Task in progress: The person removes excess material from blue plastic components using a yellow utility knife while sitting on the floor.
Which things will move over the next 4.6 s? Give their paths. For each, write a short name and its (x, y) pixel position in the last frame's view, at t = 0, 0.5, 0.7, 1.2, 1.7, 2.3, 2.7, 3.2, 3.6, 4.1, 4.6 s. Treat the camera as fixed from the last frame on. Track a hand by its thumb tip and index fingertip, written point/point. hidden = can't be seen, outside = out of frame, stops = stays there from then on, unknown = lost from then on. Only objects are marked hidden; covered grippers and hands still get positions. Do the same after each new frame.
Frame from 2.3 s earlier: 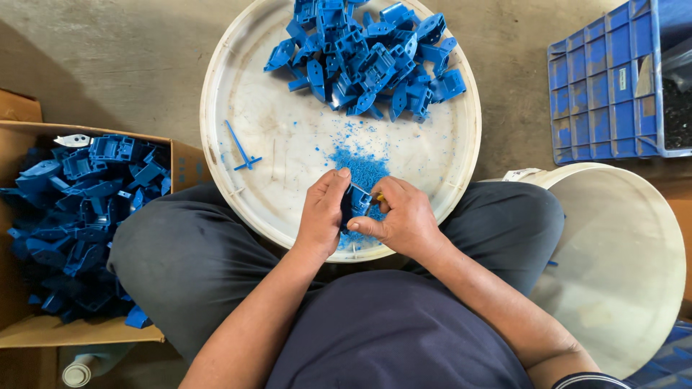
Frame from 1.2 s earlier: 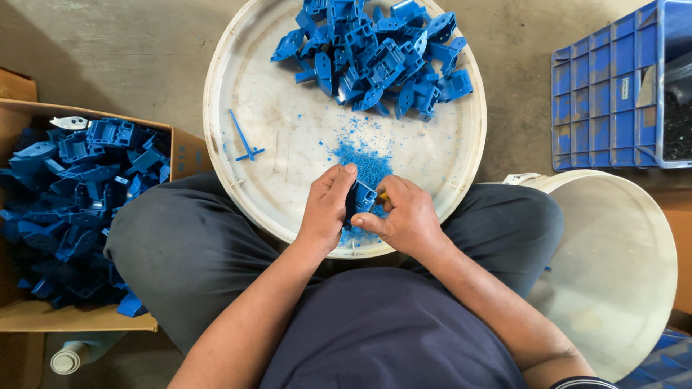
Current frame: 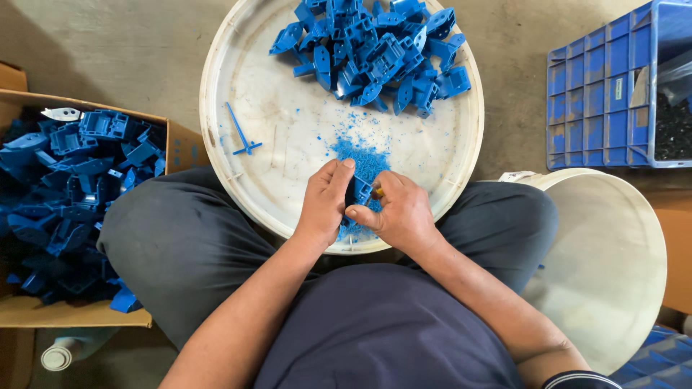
blue plastic component: (359, 191) (357, 194) (354, 189) (353, 191) (354, 190) (355, 189) (357, 188) (357, 188) (346, 185) (357, 188) (358, 184)
yellow utility knife: (378, 192) (374, 199) (374, 206) (378, 191) (378, 199) (376, 188) (372, 191) (371, 201) (378, 193) (377, 195) (375, 198)
left hand: (348, 161)/(346, 185) (347, 162)/(341, 188) (337, 159)/(336, 185) (337, 163)/(338, 185) (339, 163)/(337, 186) (336, 162)/(339, 183) (340, 163)/(342, 182) (339, 161)/(338, 182) (349, 165)/(343, 168) (356, 182)/(349, 176) (354, 174)/(350, 174)
right hand: (344, 214)/(381, 198) (347, 210)/(380, 208) (348, 208)/(377, 212) (349, 213)/(378, 194) (351, 209)/(380, 205) (349, 209)/(375, 187) (351, 208)/(374, 192) (350, 207)/(374, 205) (350, 207)/(374, 197) (349, 206)/(376, 200) (350, 200)/(375, 201)

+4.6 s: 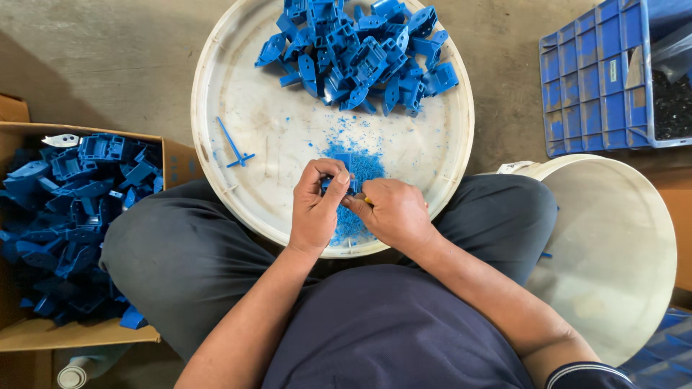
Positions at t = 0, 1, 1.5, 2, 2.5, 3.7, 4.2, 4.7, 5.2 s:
blue plastic component: (350, 187) (345, 203) (346, 203) (347, 202) (347, 202) (343, 198) (341, 194) stops
left hand: (346, 178)/(342, 178) (346, 172)/(342, 189) (347, 171)/(343, 190) (347, 169)/(341, 191) (348, 169)/(343, 191) (343, 164)/(337, 187) (337, 161)/(331, 185) (333, 158)/(328, 184) (318, 158)/(322, 178)
right hand: (344, 203)/(369, 203) (336, 240)/(364, 200) (338, 239)/(365, 201) (339, 235)/(365, 205) (338, 234)/(366, 206) (334, 225)/(362, 203) (335, 225)/(363, 209) (333, 225)/(363, 211) (335, 219)/(367, 217)

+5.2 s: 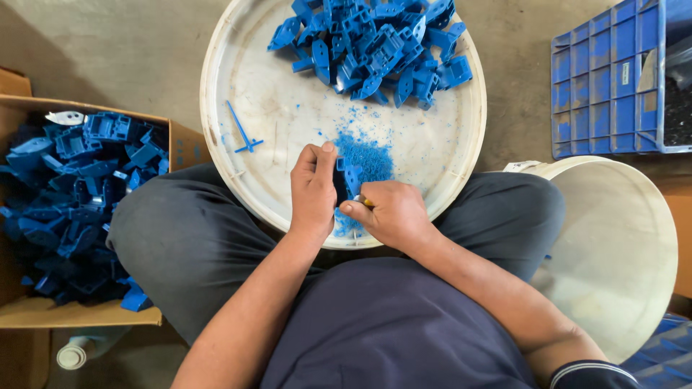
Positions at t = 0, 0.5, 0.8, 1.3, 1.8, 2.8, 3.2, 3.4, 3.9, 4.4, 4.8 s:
yellow utility knife: (368, 202) (375, 185) (373, 186) (372, 191) hidden hidden (373, 186) stops
left hand: (328, 146)/(331, 167) (317, 148)/(325, 157) (321, 150)/(327, 158) (320, 150)/(328, 159) (330, 148)/(335, 151) (340, 151)/(341, 165) (328, 143)/(330, 161) stops
right hand: (341, 209)/(373, 209) (347, 202)/(374, 191) (348, 195)/(372, 190) (349, 191)/(374, 199) (378, 171)/(379, 176) (359, 198)/(373, 197) (347, 207)/(361, 180) stops

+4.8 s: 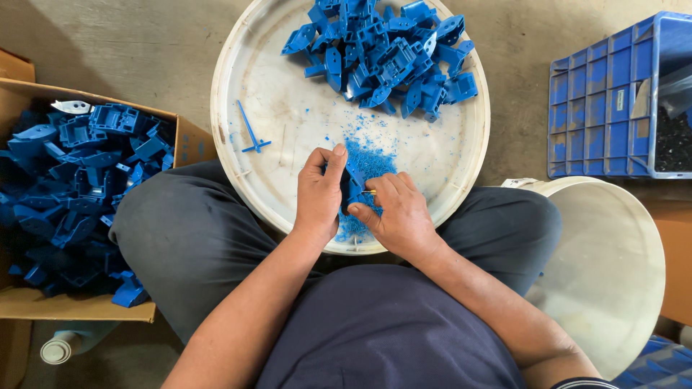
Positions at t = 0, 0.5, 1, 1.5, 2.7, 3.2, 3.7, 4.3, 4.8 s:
blue plastic component: (351, 182) (354, 184) (352, 183) (354, 189) (360, 192) (360, 193) (357, 193) stops
yellow utility knife: (374, 192) (370, 195) (378, 195) (376, 196) (376, 200) (376, 209) (376, 197) (379, 203) (379, 204)
left hand: (340, 148)/(340, 169) (348, 150)/(344, 172) (344, 148)/(342, 171) (354, 153)/(348, 173) (361, 155)/(351, 175) (359, 155)/(350, 175) (356, 155)/(346, 176) (348, 153)/(340, 174) (357, 163)/(349, 182)
right hand: (348, 209)/(367, 187) (350, 210)/(366, 191) (352, 214)/(372, 193) (347, 219)/(370, 194) (346, 222)/(374, 200) (347, 224)/(380, 213) (349, 221)/(378, 200) (351, 219)/(378, 205) (366, 208)/(361, 204)

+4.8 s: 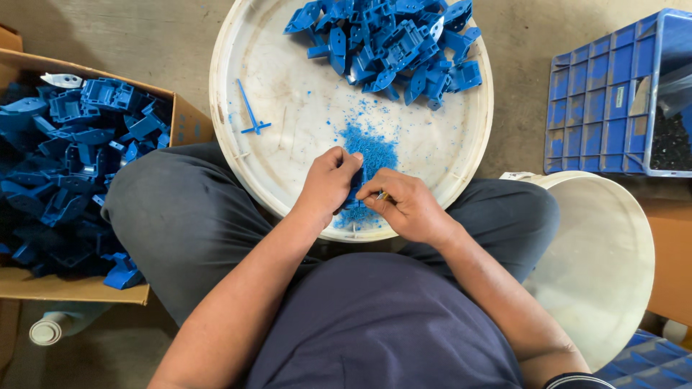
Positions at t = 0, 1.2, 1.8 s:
blue plastic component: (356, 187) (372, 152) (376, 99)
yellow utility knife: (382, 196) (398, 202) (414, 187)
left hand: (360, 154)/(351, 172) (353, 138)/(362, 148) (363, 63)/(365, 82)
right hand: (368, 199)/(363, 195) (384, 160)/(384, 149) (403, 163)/(392, 149)

